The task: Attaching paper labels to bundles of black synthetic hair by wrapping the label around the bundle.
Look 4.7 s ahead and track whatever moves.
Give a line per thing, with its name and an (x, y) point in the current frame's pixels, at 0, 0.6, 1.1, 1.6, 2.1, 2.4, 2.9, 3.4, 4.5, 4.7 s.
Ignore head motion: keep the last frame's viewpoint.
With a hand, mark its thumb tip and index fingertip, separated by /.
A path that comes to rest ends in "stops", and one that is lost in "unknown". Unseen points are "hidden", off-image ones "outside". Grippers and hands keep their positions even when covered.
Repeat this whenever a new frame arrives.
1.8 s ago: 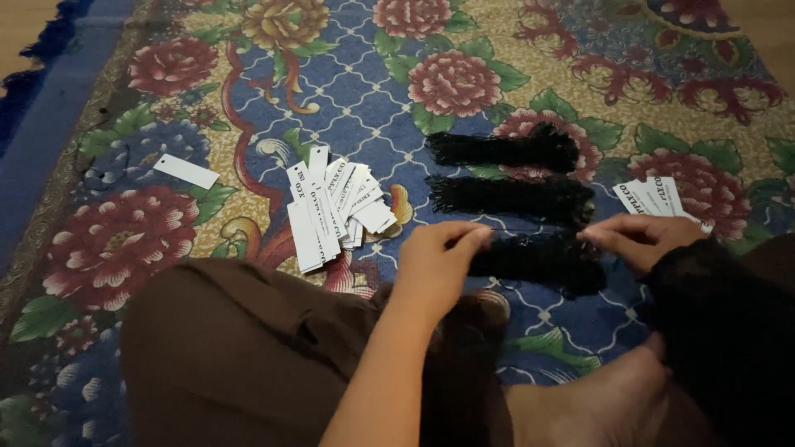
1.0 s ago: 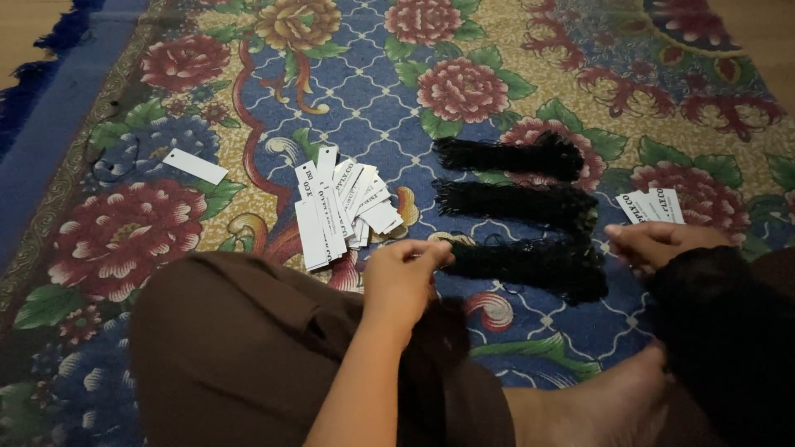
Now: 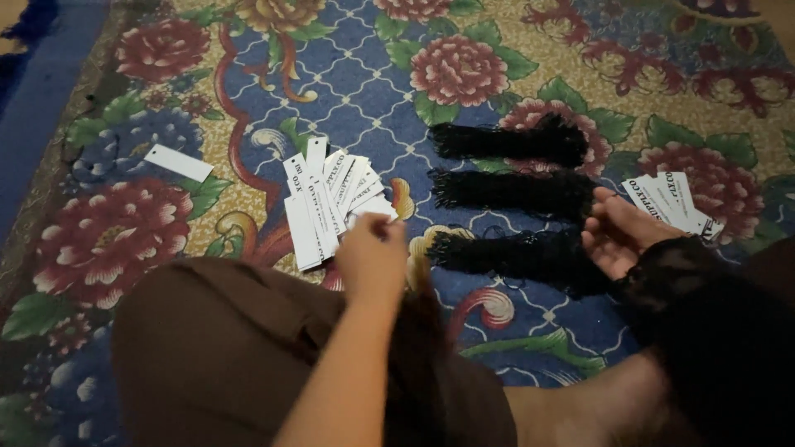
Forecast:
white INF.SUPPLY.CO paper label: (303, 232) (306, 211) (315, 197) (310, 195) (501, 267) (507, 270) (517, 275) (525, 280) (576, 268) (566, 274)
thin black string: (598, 207) (593, 206) (590, 207) (581, 218) (517, 258) (523, 265) (534, 276) hidden (500, 236) (489, 232)
left hand: (396, 227)/(389, 227) (316, 226)/(290, 229) (319, 214)/(319, 220) (306, 213)/(308, 213) (507, 269)/(517, 253) (510, 272)/(520, 262) (527, 287)/(525, 281) (519, 283)/(515, 286) (389, 235)/(411, 234) (432, 229)/(431, 225)
right hand: (618, 203)/(604, 192) (605, 210)/(590, 201) (601, 215)/(588, 205) (590, 223)/(574, 215) (524, 269)/(527, 265) (528, 283)/(534, 279) (543, 285)/(544, 288) (533, 286)/(528, 278) (578, 248)/(570, 248) (567, 245)/(564, 243)

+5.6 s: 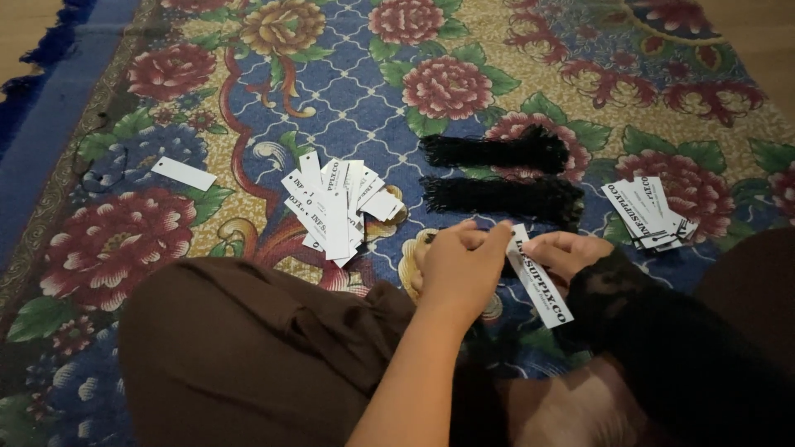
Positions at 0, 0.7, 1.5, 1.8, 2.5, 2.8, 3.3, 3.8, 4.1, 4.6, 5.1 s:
white INF.SUPPLY.CO paper label: (538, 277) (524, 290) (539, 207) (552, 250) (496, 239) (536, 227) (542, 239) (523, 303) (542, 305) (523, 306) (525, 297)
thin black string: (514, 235) (519, 236) hidden hidden hidden hidden hidden (491, 259) (507, 264) hidden hidden
left hand: (505, 228)/(510, 253) (497, 250)/(502, 249) (487, 226)/(475, 231) (500, 244)/(494, 239) (489, 255)/(491, 263) (495, 235)/(493, 243) (486, 236)/(488, 234) (484, 274)/(490, 263) (496, 276)/(501, 267) (481, 278)/(480, 283) (491, 283)/(488, 296)
right hand: (534, 246)/(533, 247) (546, 230)/(550, 218) (510, 261)/(520, 253) (524, 253)/(525, 237) (518, 239)/(528, 227) (513, 251)/(524, 255) (539, 259)/(529, 255) (516, 263)/(518, 237) (512, 257)/(522, 235) (504, 272)/(513, 242) (505, 270)/(514, 264)

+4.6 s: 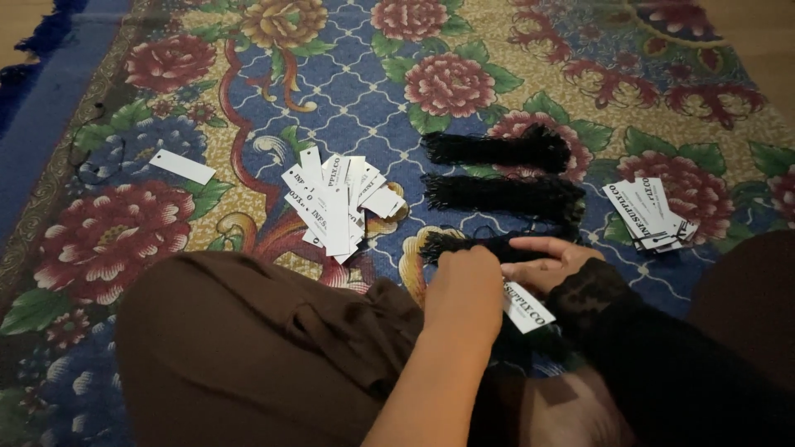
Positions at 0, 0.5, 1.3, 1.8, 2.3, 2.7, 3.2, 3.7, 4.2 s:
white INF.SUPPLY.CO paper label: (524, 307) (525, 298) (537, 299) (519, 320) (516, 346) (521, 358) (515, 356) (514, 343) (524, 343)
thin black string: hidden hidden (511, 250) (513, 263) hidden hidden hidden hidden (526, 290)
left hand: (482, 278)/(481, 283) (493, 284)/(489, 297) (502, 253)/(501, 265) (505, 264)/(503, 274) (503, 293)/(502, 293) (512, 316)/(511, 310) (507, 304)/(503, 302) (485, 293)/(493, 306) (510, 293)/(513, 300)
right hand: (506, 273)/(514, 243) (506, 270)/(515, 265) (523, 248)/(533, 224) (524, 274)/(534, 239) (528, 296)/(524, 260) (530, 314)/(517, 272) (537, 307)/(523, 271) (531, 302)/(526, 265) (526, 301)/(522, 260)

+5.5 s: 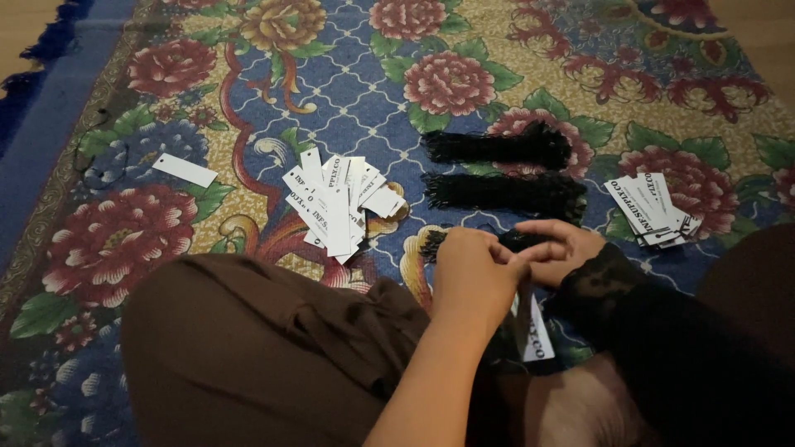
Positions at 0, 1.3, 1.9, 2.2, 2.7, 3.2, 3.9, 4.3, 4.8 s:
white INF.SUPPLY.CO paper label: (532, 323) (530, 297) (527, 218) (562, 201) (625, 213) (616, 196) stops
thin black string: hidden (515, 249) (498, 233) (523, 235) hidden hidden hidden hidden hidden
left hand: (518, 267)/(504, 284) (506, 246)/(495, 236) (496, 241)/(495, 242) (505, 249)/(508, 247) (498, 253)/(499, 251) (453, 267)/(454, 263) (523, 246)/(518, 215) (514, 242)/(514, 239) (537, 252)/(531, 202)
right hand: (525, 269)/(521, 225) (522, 265)/(525, 241) (541, 242)/(543, 228) (562, 227)/(566, 222) (699, 233)/(704, 227) (575, 224)/(567, 202) (542, 232)/(533, 221) (561, 228)/(557, 205) (562, 228)/(559, 209)

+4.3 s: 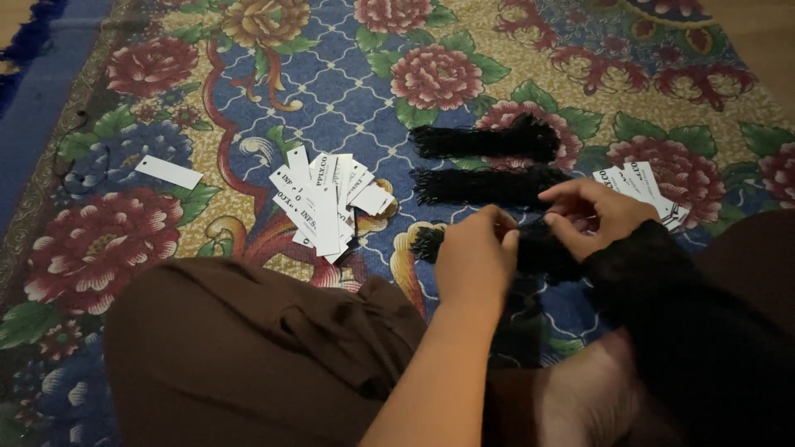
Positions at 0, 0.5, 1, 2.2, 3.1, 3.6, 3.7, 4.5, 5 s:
thin black string: hidden hidden hidden hidden hidden (486, 234) (487, 233) (540, 215) (546, 221)
left hand: (507, 238)/(507, 234) (531, 248)/(524, 197) (509, 212)/(510, 208) (425, 202)/(440, 194) (441, 205)/(462, 205) (454, 213)/(472, 198) (461, 211)/(479, 199) (441, 218)/(449, 220) (538, 238)/(539, 233)
right hand: (554, 222)/(550, 199) (556, 222)/(552, 203) (588, 205)/(584, 190) (558, 247)/(546, 232) (557, 230)/(536, 217) (495, 246)/(496, 234) (493, 242)/(495, 228) (624, 167)/(623, 165) (564, 214)/(550, 212)

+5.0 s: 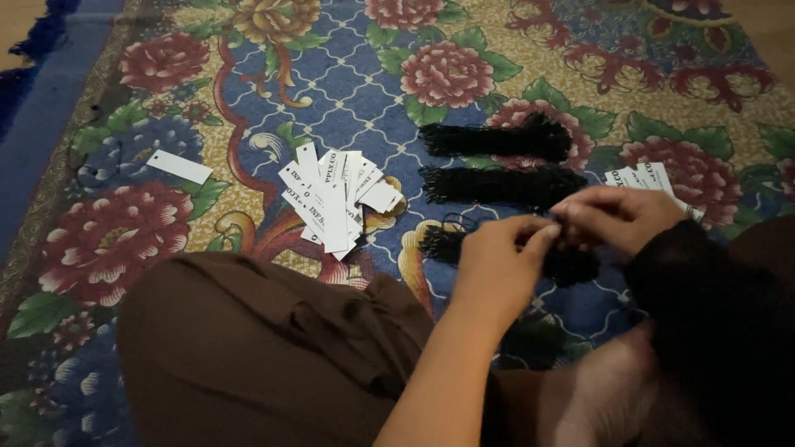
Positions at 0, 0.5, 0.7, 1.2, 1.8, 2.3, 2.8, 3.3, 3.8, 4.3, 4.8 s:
white INF.SUPPLY.CO paper label: (335, 217) (335, 217) (335, 217) (335, 217) (335, 217) (335, 217) (341, 201) (408, 209) (523, 222) (542, 261) (551, 248)
thin black string: (556, 220) (543, 242) (553, 234) (533, 223) (520, 240) (525, 240) (525, 230) (520, 213) (528, 215) (524, 220) (512, 208)
left hand: (549, 236)/(549, 231) (566, 252)/(546, 248) (523, 255)/(530, 256) (463, 227)/(461, 223) (512, 249)/(519, 245) (418, 219)/(409, 208) (354, 211)/(318, 207) (481, 232)/(482, 216) (524, 232)/(521, 208) (518, 226)/(517, 220) (454, 202)/(461, 196)
right hand: (575, 213)/(561, 211) (565, 251)/(555, 239) (581, 228)/(576, 218) (604, 229)/(607, 224) (536, 239)/(529, 240) (538, 243)/(541, 239) (540, 233)/(541, 231) (536, 216)/(535, 219) (540, 215)/(538, 219) (541, 214)/(538, 216) (542, 226)/(540, 224)

